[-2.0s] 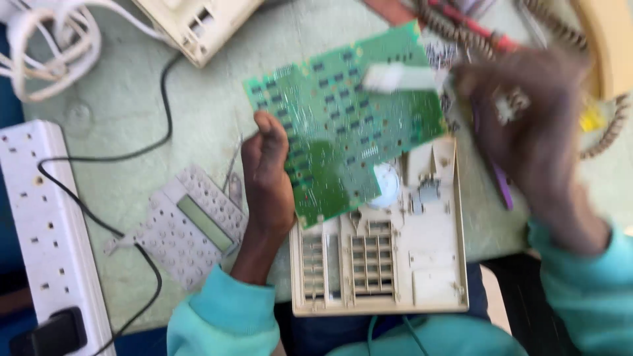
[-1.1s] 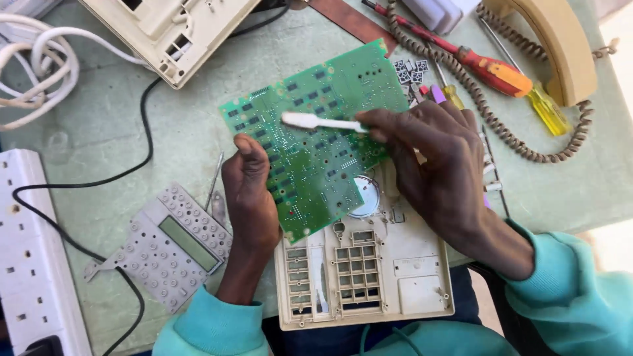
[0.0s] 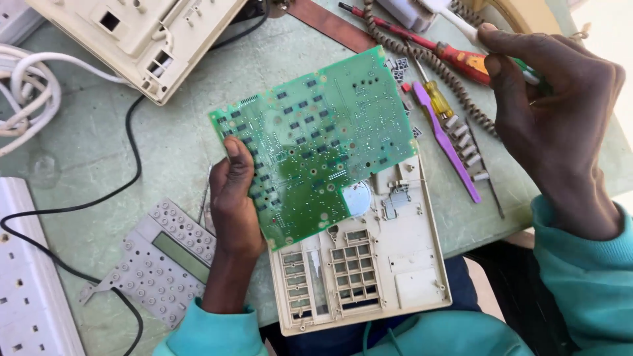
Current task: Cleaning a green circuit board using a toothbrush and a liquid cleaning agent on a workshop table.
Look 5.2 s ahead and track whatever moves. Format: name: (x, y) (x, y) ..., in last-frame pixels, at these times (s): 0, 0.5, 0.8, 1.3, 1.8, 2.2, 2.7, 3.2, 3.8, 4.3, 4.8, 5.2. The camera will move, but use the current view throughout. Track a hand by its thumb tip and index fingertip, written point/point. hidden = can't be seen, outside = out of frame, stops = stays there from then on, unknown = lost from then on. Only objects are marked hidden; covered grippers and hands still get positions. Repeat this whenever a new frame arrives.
green circuit board: (315, 143) (324, 157) (332, 159) (327, 158) (335, 162) (331, 168) (328, 169) stops
white and green toothbrush: (477, 38) (472, 127) (438, 139) (470, 124) (458, 131) (512, 74) (441, 159) (428, 176) (407, 167) (449, 94) (402, 101) (410, 78)
left hand: (230, 144)/(253, 156) (268, 135)/(253, 176) (278, 141)/(281, 126) (273, 148)/(230, 116) (261, 146)/(239, 119) stops
right hand: (490, 55)/(481, 33) (493, 146)/(476, 119) (457, 159)/(442, 141) (489, 138)/(475, 124) (476, 144)/(475, 131) (540, 78)/(525, 57) (469, 128)/(463, 129) (461, 148)/(460, 141) (429, 160)/(430, 143) (471, 85)/(468, 87) (408, 98)/(419, 83) (414, 88)/(417, 87)

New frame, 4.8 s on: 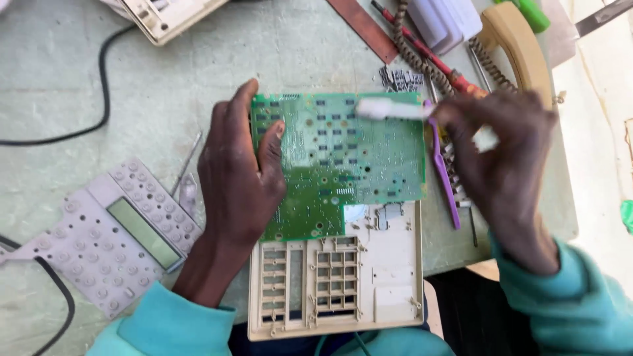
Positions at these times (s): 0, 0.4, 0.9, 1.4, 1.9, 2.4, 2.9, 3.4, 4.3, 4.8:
white and green toothbrush: (423, 112) (439, 92) (463, 84) (458, 116) (423, 88) (403, 122) (419, 148) (386, 187) (369, 138) (376, 110)
left hand: (274, 122)/(252, 85) (277, 121)/(253, 83) (275, 123)/(252, 85) (275, 124)/(252, 85) (274, 124)/(252, 86) (274, 124)/(250, 85) (275, 122)/(249, 85) (275, 121)/(247, 85) (276, 120)/(249, 84) (243, 113)/(254, 85)
right hand: (434, 110)/(442, 99) (443, 102)/(440, 102) (472, 92)/(469, 97) (465, 118)/(469, 111) (429, 99)/(433, 90) (415, 126)/(418, 116) (425, 164)/(426, 157) (405, 192)/(404, 176) (379, 139)/(384, 144) (385, 119)/(387, 114)

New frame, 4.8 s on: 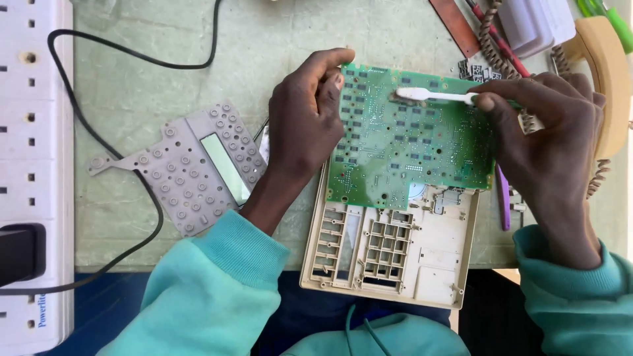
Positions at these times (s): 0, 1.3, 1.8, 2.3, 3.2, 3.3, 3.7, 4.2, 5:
green circuit board: (412, 135) (411, 137) (411, 132) (410, 135) (416, 141) (414, 137) (416, 136) (413, 138) (397, 117)
white and green toothbrush: (462, 97) (451, 38) (424, 48) (520, 20) (414, 166) (464, 105) (455, 182) (625, 113) (502, 176)
left hand: (335, 79)/(350, 55) (325, 87)/(347, 50) (339, 100)/(329, 22) (343, 98)/(341, 40) (347, 91)/(354, 55) (348, 92)/(356, 55) (346, 90)/(353, 52) (347, 88)/(357, 52) (323, 84)/(317, 41)
right hand: (473, 106)/(470, 103) (458, 23)/(467, 19) (431, 53)/(435, 51) (537, 23)/(532, 23) (453, 141)/(443, 148) (478, 120)/(474, 124) (492, 158)/(489, 163) (628, 137)/(608, 136) (489, 188)/(489, 180)

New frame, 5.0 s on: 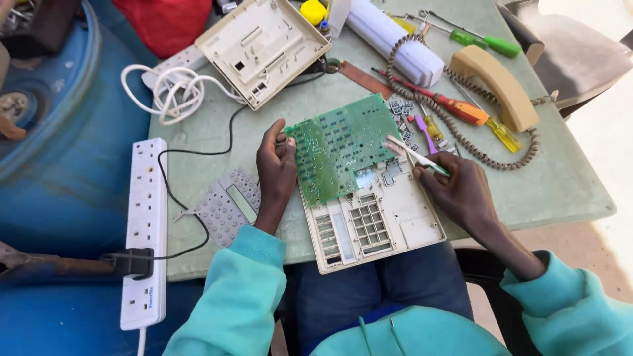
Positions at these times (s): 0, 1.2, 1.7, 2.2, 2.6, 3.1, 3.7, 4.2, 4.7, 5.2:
white and green toothbrush: (423, 160) (439, 137) (443, 140) (465, 141) (452, 154) (440, 160) (437, 149) (395, 164) (403, 116) (387, 111)
left hand: (287, 140)/(280, 120) (289, 137)/(281, 123) (294, 137)/(286, 123) (292, 135)/(285, 122) (293, 136)/(284, 123) (296, 138)/(287, 125) stops
right hand: (417, 171)/(419, 167) (459, 158)/(445, 146) (455, 162)/(452, 145) (472, 152)/(467, 147) (459, 164)/(459, 155) (449, 169)/(448, 156) (451, 162)/(449, 145) (401, 174)/(399, 160) (401, 137)/(395, 125) (382, 128)/(376, 119)

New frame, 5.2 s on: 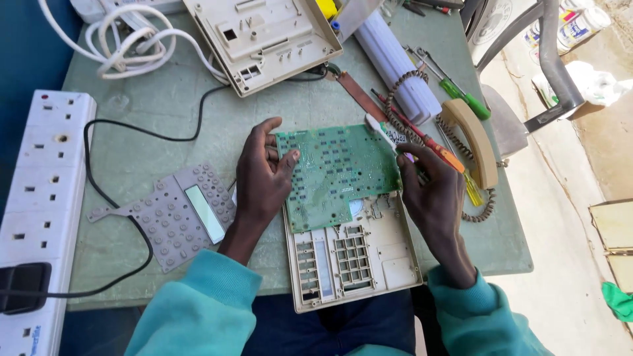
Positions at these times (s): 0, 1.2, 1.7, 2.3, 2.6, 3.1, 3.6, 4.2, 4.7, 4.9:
white and green toothbrush: (393, 145) (415, 185) (421, 200) stops
taller clear bottle with white cap: (356, 14) (356, 14) (356, 14) outside (487, 46) (442, 172) stops
right hand: (396, 167)/(389, 154) (428, 197)/(426, 179) (459, 112)/(472, 91) outside (500, 42)/(503, 5) (439, 183)/(442, 174) (433, 172)/(441, 175) (431, 176)/(435, 169) (433, 179)/(439, 172) (447, 180)/(434, 164)

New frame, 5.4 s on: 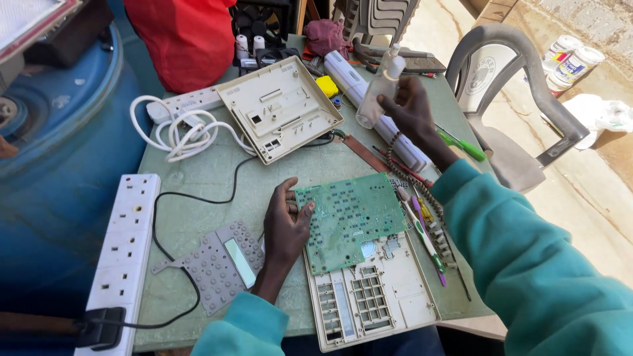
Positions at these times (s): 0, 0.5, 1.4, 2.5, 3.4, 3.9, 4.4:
taller clear bottle with white cap: (379, 94) (359, 94) stops
small clear flip-top bottle: (390, 57) (390, 57) (467, 142) (463, 219) (405, 186) (402, 183) (431, 184)
right hand: (378, 99)/(392, 87) (376, 89)/(396, 70) (469, 120)/(453, 124) (464, 197)/(450, 168) (394, 192)/(398, 171) (390, 189)/(397, 167) (424, 178)/(425, 172)

